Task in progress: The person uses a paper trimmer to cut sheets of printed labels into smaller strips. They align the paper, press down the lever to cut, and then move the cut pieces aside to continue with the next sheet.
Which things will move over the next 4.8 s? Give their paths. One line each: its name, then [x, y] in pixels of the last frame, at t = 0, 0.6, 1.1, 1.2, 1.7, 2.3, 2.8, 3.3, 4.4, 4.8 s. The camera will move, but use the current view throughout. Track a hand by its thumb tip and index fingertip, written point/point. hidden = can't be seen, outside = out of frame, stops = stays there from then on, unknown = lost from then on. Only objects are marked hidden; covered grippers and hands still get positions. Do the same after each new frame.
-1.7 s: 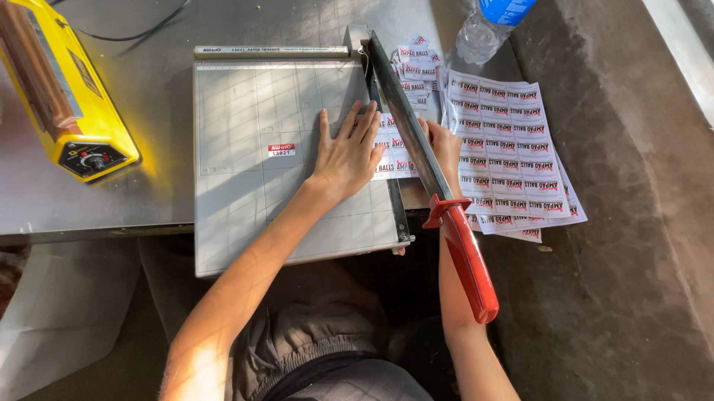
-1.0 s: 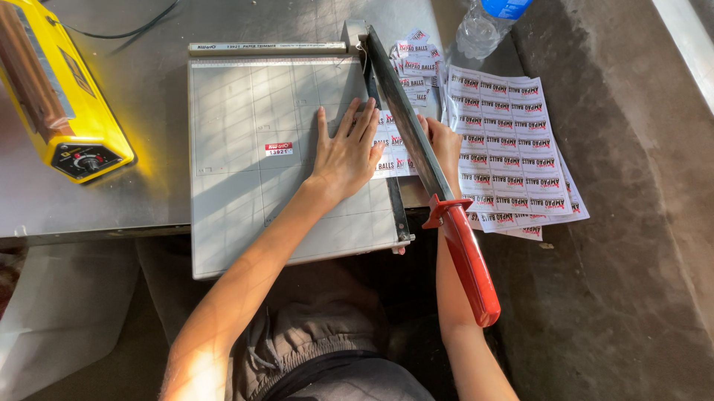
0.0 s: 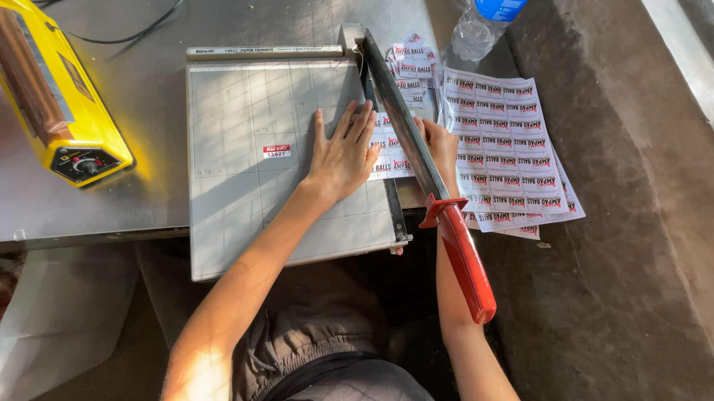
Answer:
trimmer blade lever with red handle: [436, 190] [436, 190] [436, 190] [436, 190] [436, 190] [436, 190] [436, 190] [436, 190] [423, 204] [417, 210]
right hand: [417, 117]/[420, 140] [448, 109]/[444, 116] [420, 128]/[424, 130] [420, 127]/[424, 129] [419, 132]/[423, 131] [420, 134]/[427, 130] [411, 154]/[426, 133] [409, 150]/[426, 134] [437, 323]/[437, 313] [422, 323]/[432, 321]

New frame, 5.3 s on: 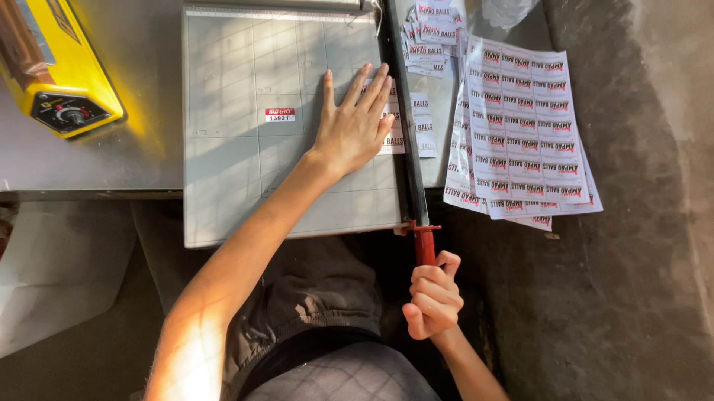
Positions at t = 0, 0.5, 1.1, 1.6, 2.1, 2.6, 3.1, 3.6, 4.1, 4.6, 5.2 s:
trimmer blade lever with red handle: [417, 189] [462, 177] [462, 177] [462, 177] [462, 177] [462, 177] [462, 177] [462, 177] [462, 177] [458, 175] [447, 184]
small strip of printed labels: [392, 120] [406, 124] [416, 110] [418, 106] [429, 125] [450, 38] hidden hidden hidden hidden hidden
full sheet of printed labels: [524, 121] [524, 121] [524, 121] [524, 121] [524, 121] [524, 121] [542, 142] [427, 96] [291, 129] [261, 152] [295, 141]
left hand: [390, 117]/[389, 78] [397, 117]/[394, 78] [400, 119]/[403, 82] [398, 120]/[409, 67] [388, 91]/[399, 79] [390, 91]/[394, 68] [395, 101]/[391, 64] [263, 30]/[308, 30] [203, 130]/[177, 55] [310, 131]/[319, 82] [383, 121]/[380, 83]
right hand: [408, 297]/[419, 301] [636, 278]/[560, 244] [410, 132]/[419, 109] [409, 110]/[418, 84] [440, 130]/[443, 109] [430, 87]/[436, 57] [492, 119]/[507, 111] [458, 118]/[455, 106] [481, 327]/[445, 256] [492, 344]/[467, 294] [478, 317]/[462, 297]

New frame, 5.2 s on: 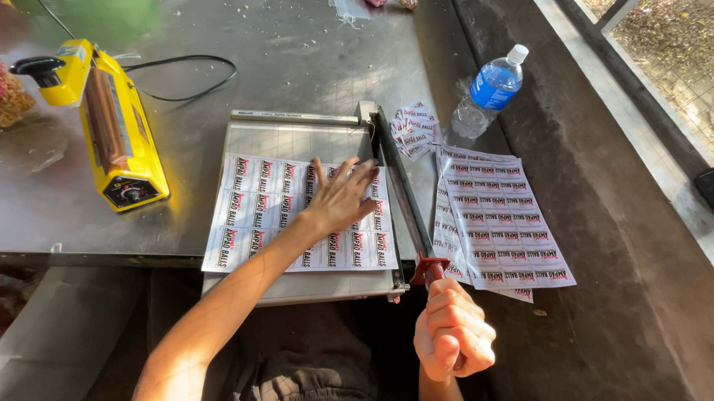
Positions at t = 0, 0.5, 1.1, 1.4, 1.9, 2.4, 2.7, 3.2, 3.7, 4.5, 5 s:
full sheet of printed labels: [303, 215] [308, 207] [309, 207] [310, 207] [310, 207] [310, 205] stops
left hand: [374, 202]/[371, 173] [380, 193]/[375, 163] [379, 190]/[374, 166] [378, 190]/[376, 163] [377, 189]/[376, 164] [378, 188]/[374, 164] [383, 220]/[376, 188] [396, 250]/[382, 195] stops
right hand: [447, 341]/[439, 336] [438, 335]/[433, 335] [437, 337]/[435, 339] [436, 336]/[433, 338] [434, 337]/[433, 338] [432, 336]/[436, 338] [435, 337]/[436, 338] [437, 331]/[435, 336] [428, 332]/[435, 339] [414, 337]/[418, 342] [407, 344]/[411, 351]

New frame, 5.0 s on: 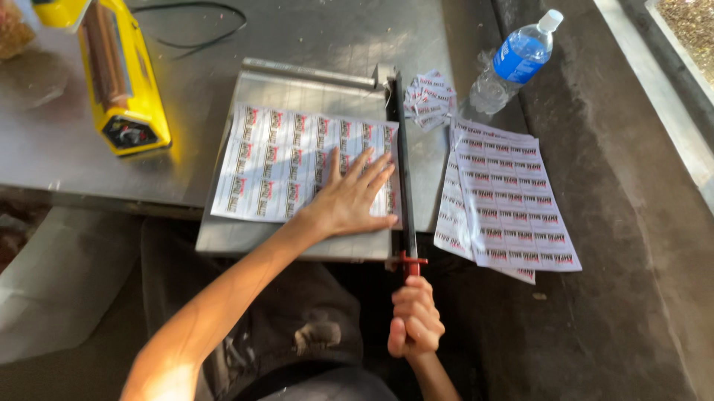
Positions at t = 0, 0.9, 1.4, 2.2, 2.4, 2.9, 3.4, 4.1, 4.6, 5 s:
trimmer blade lever with red handle: [408, 223] [434, 213] [436, 202] [433, 194] [431, 198] [433, 197] [433, 200] stops
full sheet of printed labels: [311, 165] [287, 198] [323, 191] [339, 166] [343, 165] [332, 177] [343, 169] stops
left hand: [394, 221]/[388, 162] [374, 166]/[337, 140] [381, 138]/[383, 137] [383, 130]/[387, 108] [385, 131]/[386, 109] [377, 138]/[385, 115] [384, 131]/[388, 108] [387, 130]/[386, 103] [384, 129]/[388, 102] [391, 152]/[385, 125]
right hand: [397, 315]/[400, 323] [467, 287]/[460, 297] [489, 287]/[461, 294] [476, 304]/[443, 289] [471, 306]/[440, 291] [481, 308]/[447, 294] [483, 317]/[447, 298] [474, 317]/[446, 300] [468, 314]/[441, 298] [467, 312]/[440, 296]

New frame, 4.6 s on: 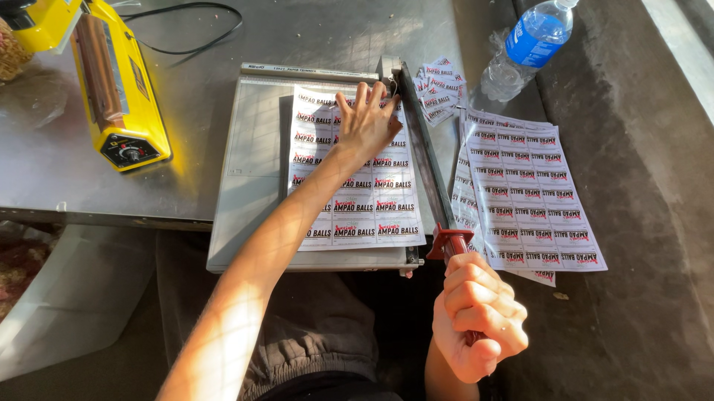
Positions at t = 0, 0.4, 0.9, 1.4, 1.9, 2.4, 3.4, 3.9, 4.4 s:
trimmer blade lever with red handle: [443, 217] [441, 217] [433, 216] [433, 217] [432, 223] [430, 225] [430, 227] [421, 223] [436, 221]
full sheet of printed labels: [354, 166] [351, 166] [351, 159] [352, 159] [352, 160] [350, 160] [348, 157] [346, 155] [328, 160]
left hand: [394, 125]/[396, 97] [401, 151]/[394, 121] [414, 234]/[404, 179] [413, 233]/[405, 177] [412, 230]/[404, 175] [412, 226]/[402, 175] [412, 230]/[400, 175] [406, 224]/[400, 171] [399, 214]/[385, 165]
right hand: [489, 349]/[458, 321] [488, 346]/[457, 319] [491, 335]/[459, 318] [467, 327]/[452, 319] [444, 324]/[442, 323] [436, 325]/[435, 323] [432, 327]/[433, 324] [411, 323]/[417, 322] [434, 333]/[435, 326]

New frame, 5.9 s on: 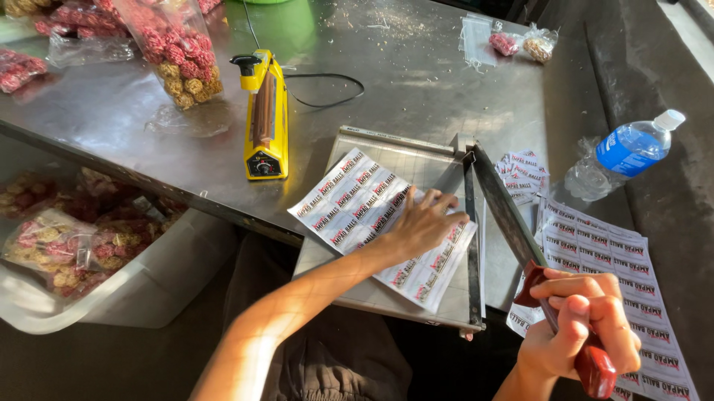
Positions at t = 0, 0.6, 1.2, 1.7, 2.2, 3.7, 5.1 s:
trimmer blade lever with red handle: [531, 258] [519, 258] [509, 263] [510, 261] [507, 263] [503, 269] [499, 272]
full sheet of printed labels: [382, 226] [381, 213] [385, 204] [385, 203] [383, 204] [388, 199] [387, 198]
left hand: [446, 224]/[466, 217] [447, 186]/[455, 185] [444, 182]/[450, 177] [443, 180]/[451, 176] [441, 179]/[450, 174] [458, 245]/[450, 187] [461, 256]/[448, 190]
right hand: [580, 286]/[563, 306] [545, 299]/[537, 306] [529, 319]/[522, 316] [528, 313]/[522, 312] [520, 317]/[520, 316] [521, 330]/[515, 328] [514, 333]/[509, 329]

